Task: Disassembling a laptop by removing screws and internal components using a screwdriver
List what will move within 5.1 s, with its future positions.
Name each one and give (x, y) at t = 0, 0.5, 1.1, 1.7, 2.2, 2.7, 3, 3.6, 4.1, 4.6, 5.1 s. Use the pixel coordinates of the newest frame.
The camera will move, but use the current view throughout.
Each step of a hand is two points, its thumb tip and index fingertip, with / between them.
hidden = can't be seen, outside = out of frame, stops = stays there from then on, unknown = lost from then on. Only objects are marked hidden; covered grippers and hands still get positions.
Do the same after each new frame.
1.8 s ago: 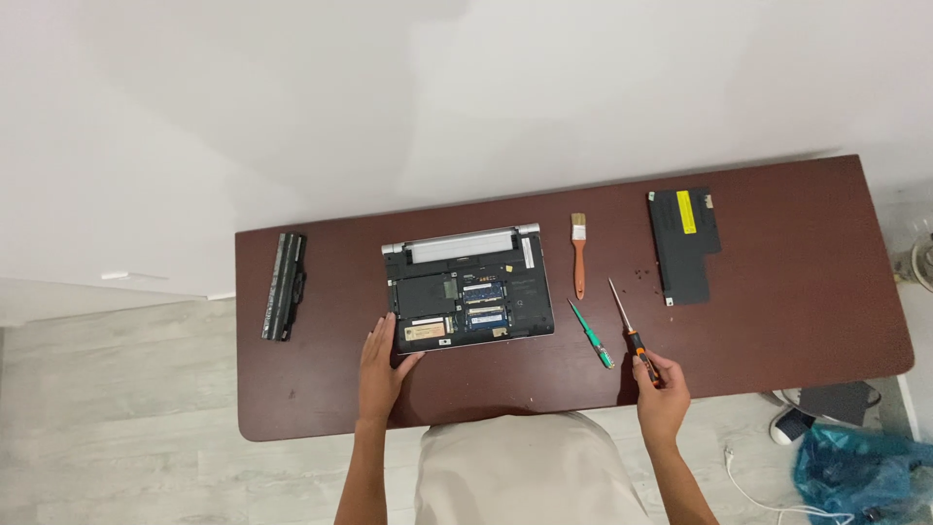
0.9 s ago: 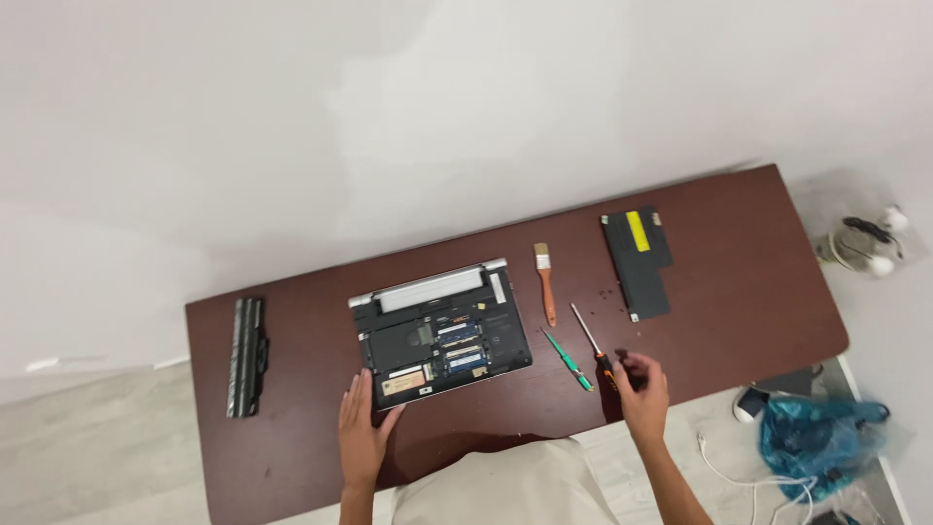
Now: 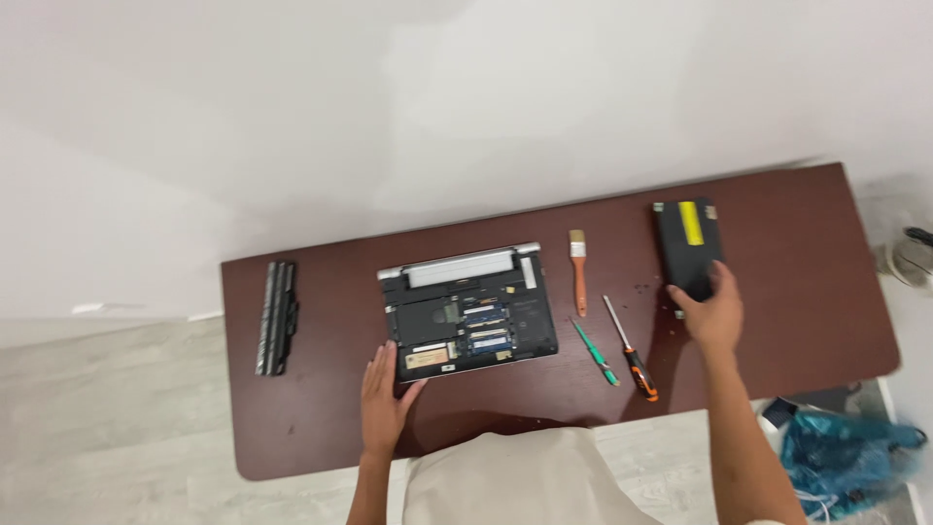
black laptop cover panel with yellow label: (688, 251) (605, 275) (474, 376) (446, 406) (405, 366) (498, 385) (484, 348) (460, 327) stops
left hand: (422, 382)/(394, 346) (385, 370)/(365, 344) (429, 398)/(423, 376) (390, 426)/(390, 413) (426, 321)/(416, 298) (452, 378)/(441, 354) (416, 365)/(415, 356) (397, 344)/(393, 339) stops
right hand: (672, 290)/(714, 264) (606, 336)/(642, 282) (516, 410)/(500, 364) (513, 414)/(511, 370) (480, 336)/(475, 298) (549, 376)/(546, 360) (521, 345)/(520, 327) (508, 320)/(513, 295) (511, 318)/(513, 297) (511, 318)/(513, 302) (512, 319)/(515, 305)

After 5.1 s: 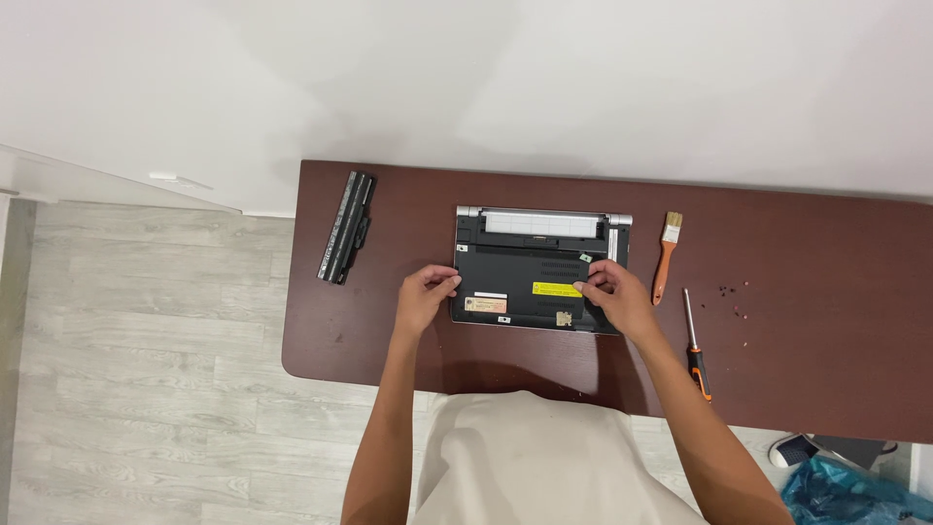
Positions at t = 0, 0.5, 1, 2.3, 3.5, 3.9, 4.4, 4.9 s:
left hand: (458, 282)/(456, 272) (459, 283)/(450, 268) (461, 287)/(460, 247) (512, 285)/(494, 245) (504, 274)/(493, 247) (519, 279)/(510, 244) (481, 284)/(453, 258) (466, 279)/(457, 264)
right hand: (580, 289)/(586, 276) (580, 288)/(588, 277) (579, 288)/(590, 280) (552, 301)/(550, 268) (529, 283)/(534, 249) (527, 281)/(531, 247) (562, 292)/(588, 250) (588, 295)/(599, 274)

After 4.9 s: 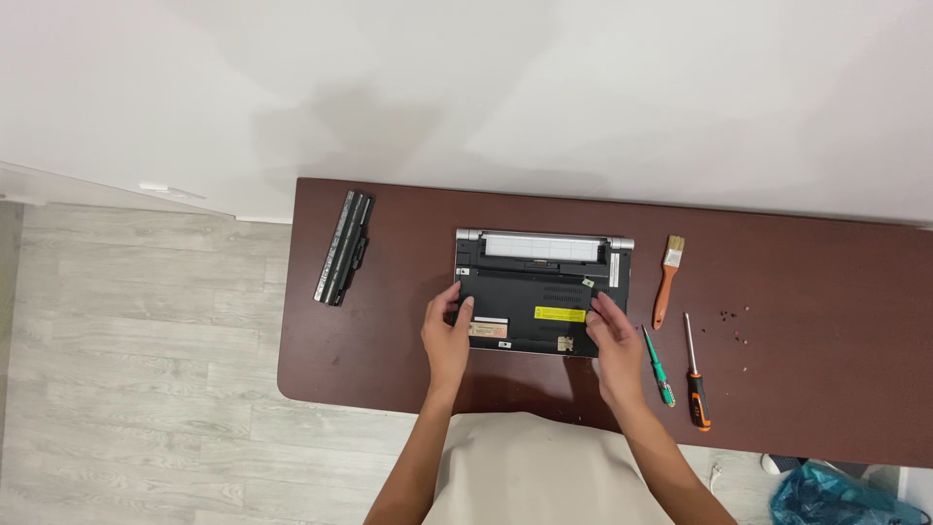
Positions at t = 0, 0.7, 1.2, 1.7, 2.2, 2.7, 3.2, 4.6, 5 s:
black laptop cover panel with yellow label: (526, 308) (529, 349) (529, 330) (525, 315) (525, 314) (523, 314) (523, 316) (535, 357) (531, 367)
left hand: (466, 301)/(457, 285) (480, 341)/(482, 327) (472, 310)/(461, 293) (466, 302)/(457, 287) (467, 301)/(457, 287) (466, 302)/(456, 287) (466, 303)/(455, 287) (483, 335)/(483, 323) (478, 328)/(483, 319)
right hand: (590, 319)/(601, 297) (600, 346)/(607, 332) (586, 329)/(594, 314) (584, 312)/(591, 294) (584, 314)/(589, 292) (583, 317)/(587, 292) (584, 322)/(591, 295) (559, 346)/(554, 333) (555, 352)/(547, 339)

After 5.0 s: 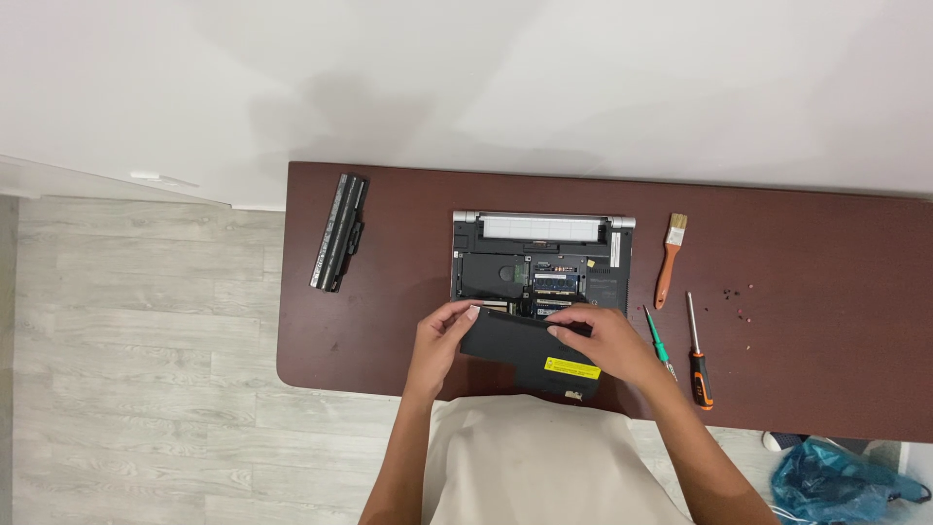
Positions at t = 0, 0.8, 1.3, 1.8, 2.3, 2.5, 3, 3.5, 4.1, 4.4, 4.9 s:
orange and black screwdriver: (697, 351) (697, 351) (695, 351) (673, 307) (574, 252) (565, 250) (562, 248) (557, 247) (539, 251) hidden hidden
black laptop cover panel with yellow label: (531, 349) (521, 325) (502, 318) stops
left hand: (476, 310)/(480, 301) (505, 327)/(504, 330) (488, 329)/(484, 336) (488, 331)/(480, 345) (520, 256)/(528, 250) (519, 255)/(530, 251) (517, 255)/(528, 252) (517, 256)/(526, 253) (514, 256)/(526, 254) (520, 261)/(531, 250) (532, 250)/(516, 263)
right hand: (554, 332)/(546, 320) (559, 317)/(561, 289) (677, 369)/(706, 365) (680, 329)/(681, 306) (586, 256)/(587, 249) (573, 255)/(582, 248) (564, 253)/(574, 248) (563, 252)/(572, 246) (548, 254)/(558, 251) (543, 259)/(537, 252) (522, 245)/(547, 240)

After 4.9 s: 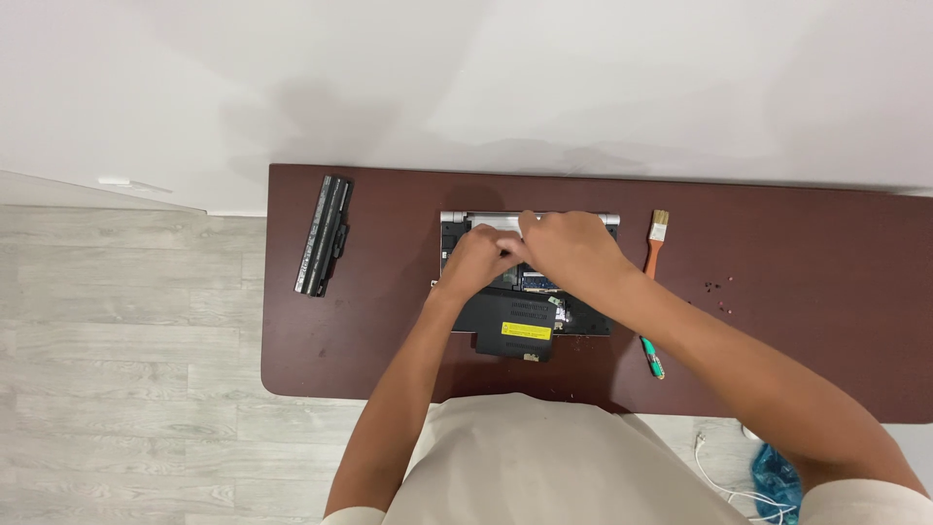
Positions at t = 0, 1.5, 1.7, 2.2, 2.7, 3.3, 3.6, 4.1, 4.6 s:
orange and black screwdriver: hidden hidden hidden hidden (570, 263) (568, 281) (557, 283) (540, 286) hidden
black laptop cover panel with yellow label: (497, 318) (497, 318) (497, 318) (497, 318) (498, 321) (502, 338) stops
left hand: (525, 248)/(509, 261) (534, 258)/(536, 247) (521, 254)/(530, 246) (512, 256)/(529, 247) (501, 285)/(506, 276) (503, 308)/(507, 296) (505, 299)/(526, 286) stops
right hand: (515, 243)/(540, 238) (546, 242)/(555, 237) (548, 249)/(539, 243) (548, 245)/(541, 234) (582, 270)/(573, 260) (578, 289)/(570, 277) (563, 291)/(555, 277) (547, 291)/(540, 279) (537, 293)/(533, 290)

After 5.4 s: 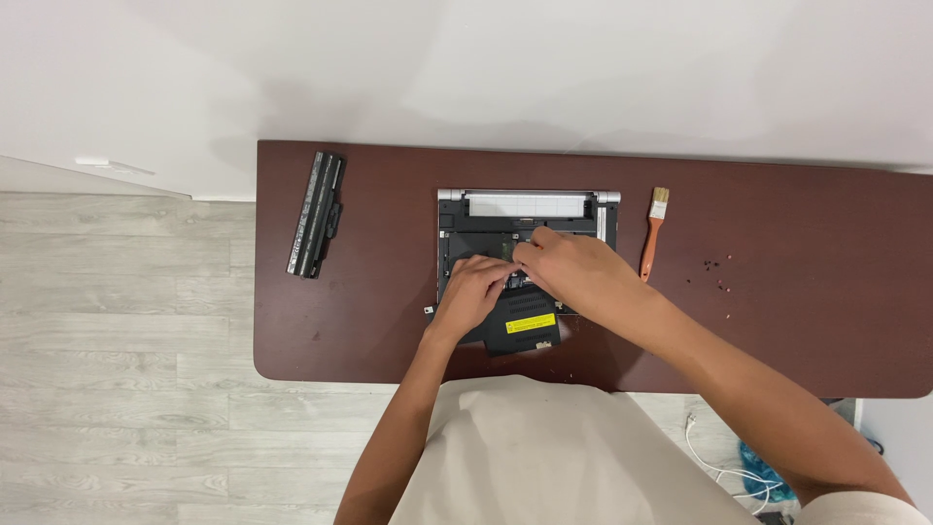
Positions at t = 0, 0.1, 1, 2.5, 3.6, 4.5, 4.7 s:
orange and black screwdriver: hidden hidden hidden hidden (533, 263) (627, 265) (590, 317)
left hand: (501, 281)/(521, 265) (500, 282)/(521, 267) (504, 278)/(521, 266) (526, 278)/(533, 270) (518, 279)/(526, 267) (508, 285)/(514, 258) (431, 307)/(427, 293)
right hand: (532, 270)/(531, 268) (533, 269)/(531, 267) (534, 271)/(533, 265) (536, 287)/(548, 285) (528, 274)/(542, 255) (602, 264)/(591, 261) (585, 335)/(590, 323)

